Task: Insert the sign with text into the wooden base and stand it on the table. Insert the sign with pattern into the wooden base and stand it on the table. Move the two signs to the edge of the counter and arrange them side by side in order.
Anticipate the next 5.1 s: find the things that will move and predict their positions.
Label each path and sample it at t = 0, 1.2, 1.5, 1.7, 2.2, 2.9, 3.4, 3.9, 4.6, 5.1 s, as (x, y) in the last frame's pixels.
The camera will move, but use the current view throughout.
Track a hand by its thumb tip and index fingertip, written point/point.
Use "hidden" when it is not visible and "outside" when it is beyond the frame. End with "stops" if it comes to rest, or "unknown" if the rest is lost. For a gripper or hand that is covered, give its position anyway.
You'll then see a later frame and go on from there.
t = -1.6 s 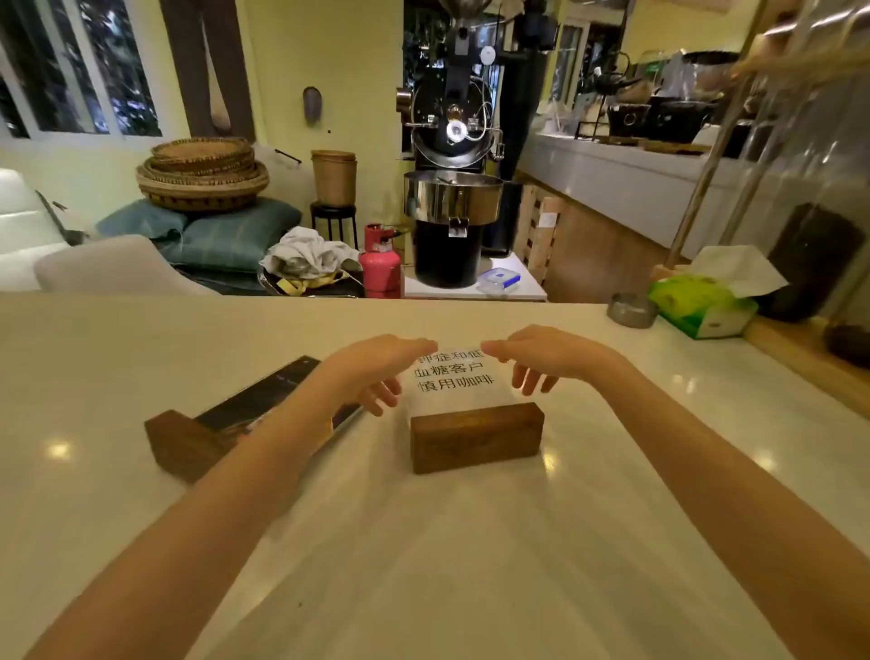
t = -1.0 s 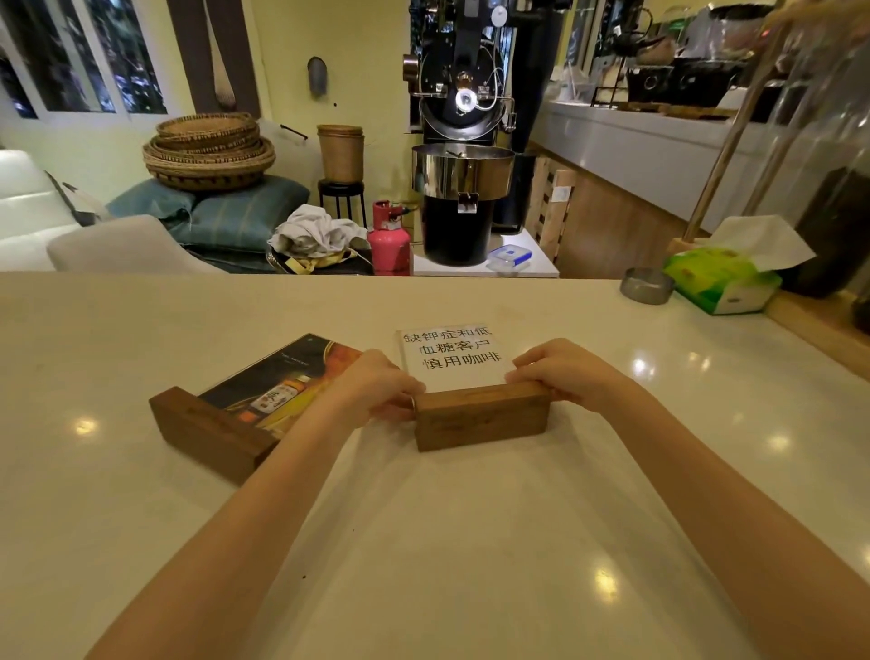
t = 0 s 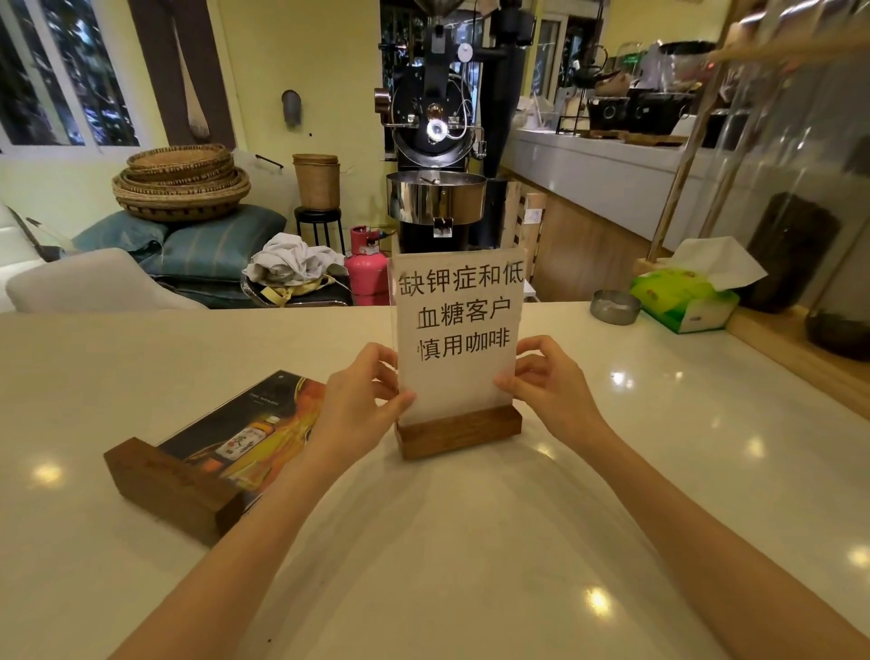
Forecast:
white Chinese text sign with wooden base: (458, 354) (472, 361) (472, 361) (472, 361) (472, 361) (472, 361) (472, 361) (472, 361) (485, 363) (624, 360)
orange and black picture sign with wooden base: (228, 449) (228, 449) (228, 449) (220, 452) (238, 429) (280, 376) (276, 386) (283, 384) (317, 370) (470, 332)
left hand: (417, 390)/(402, 363) (302, 370)/(310, 365) (210, 403)/(219, 399) (206, 425)/(207, 425) (216, 423)/(223, 411) (261, 392)/(252, 373) (259, 400)/(247, 380) (285, 426)/(244, 352) (317, 409)/(274, 337) (457, 368)/(424, 311)
right hand: (496, 377)/(511, 356) (352, 410)/(357, 413) (280, 465)/(287, 485) (265, 470)/(272, 480) (284, 448)/(293, 449) (339, 411)/(348, 395) (343, 421)/(351, 395) (499, 387)/(530, 368) (511, 399)/(509, 364) (650, 401)/(649, 367)

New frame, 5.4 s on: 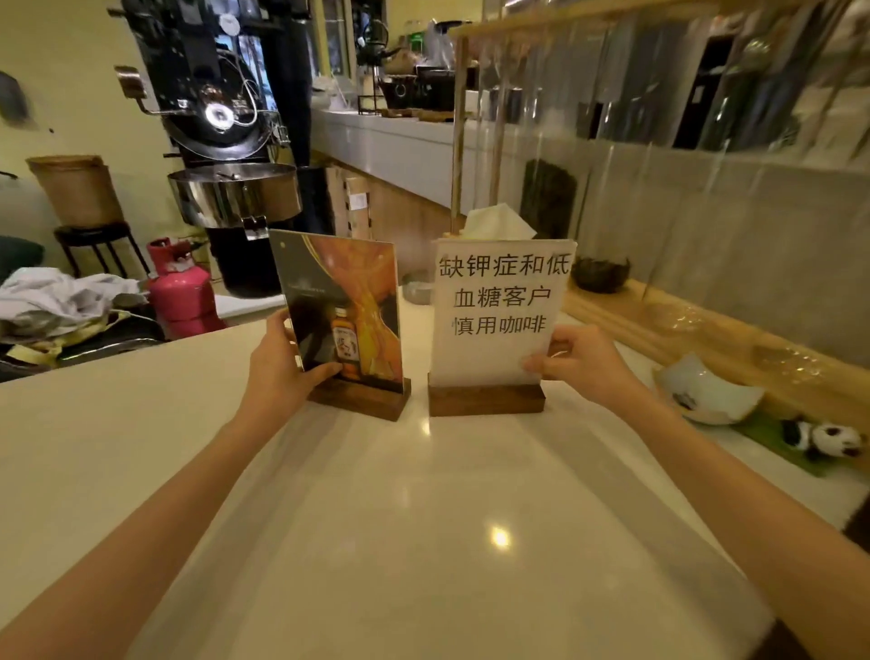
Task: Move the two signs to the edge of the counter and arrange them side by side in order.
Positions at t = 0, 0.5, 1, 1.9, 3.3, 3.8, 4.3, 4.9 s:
white Chinese text sign with wooden base: (498, 328) (580, 310) (610, 304) (626, 299) stops
orange and black picture sign with wooden base: (347, 321) (458, 287) (508, 274) (542, 261) (550, 249) (557, 246) (558, 246) (565, 239)
left hand: (342, 365)/(299, 312) (451, 330)/(418, 275) (499, 311)/(475, 254) (532, 297)/(515, 239) (533, 314)/(535, 298) (543, 313)/(543, 296) (544, 311)/(545, 293) (566, 323)/(573, 316)
right hand: (524, 364)/(519, 335) (601, 344)/(600, 327) (634, 334)/(637, 320) (649, 329)/(655, 318) (569, 195)/(570, 206) (574, 191)/(574, 199) (579, 190)/(576, 199) (615, 203)/(621, 215)

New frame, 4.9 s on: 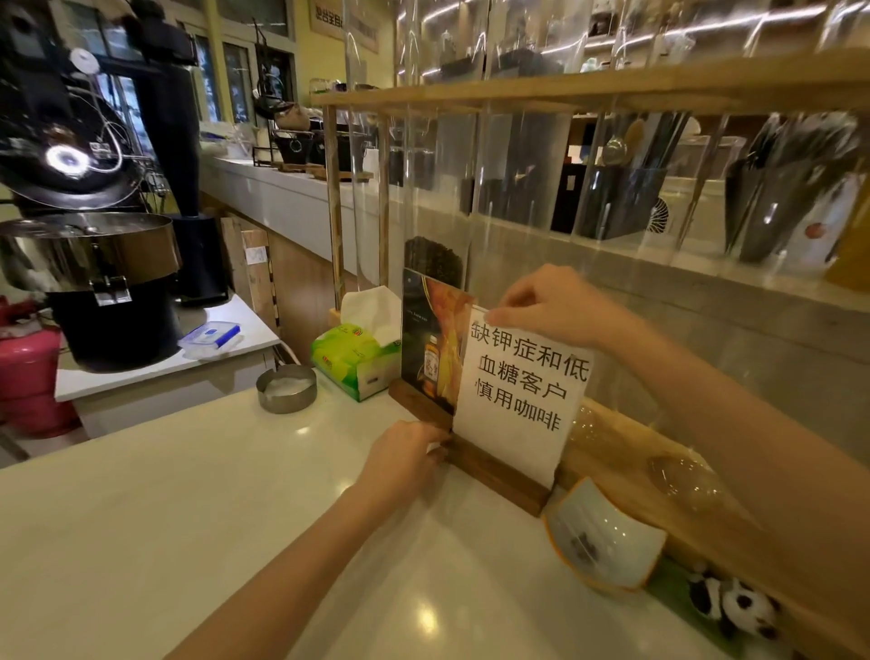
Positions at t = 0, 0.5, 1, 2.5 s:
left hand: (448, 443)/(457, 429) (487, 528)/(488, 505) (487, 503)/(494, 489) (440, 434)/(442, 401)
right hand: (483, 314)/(494, 323) (497, 332)/(493, 317) (509, 327)/(506, 315) (460, 302)/(461, 300)

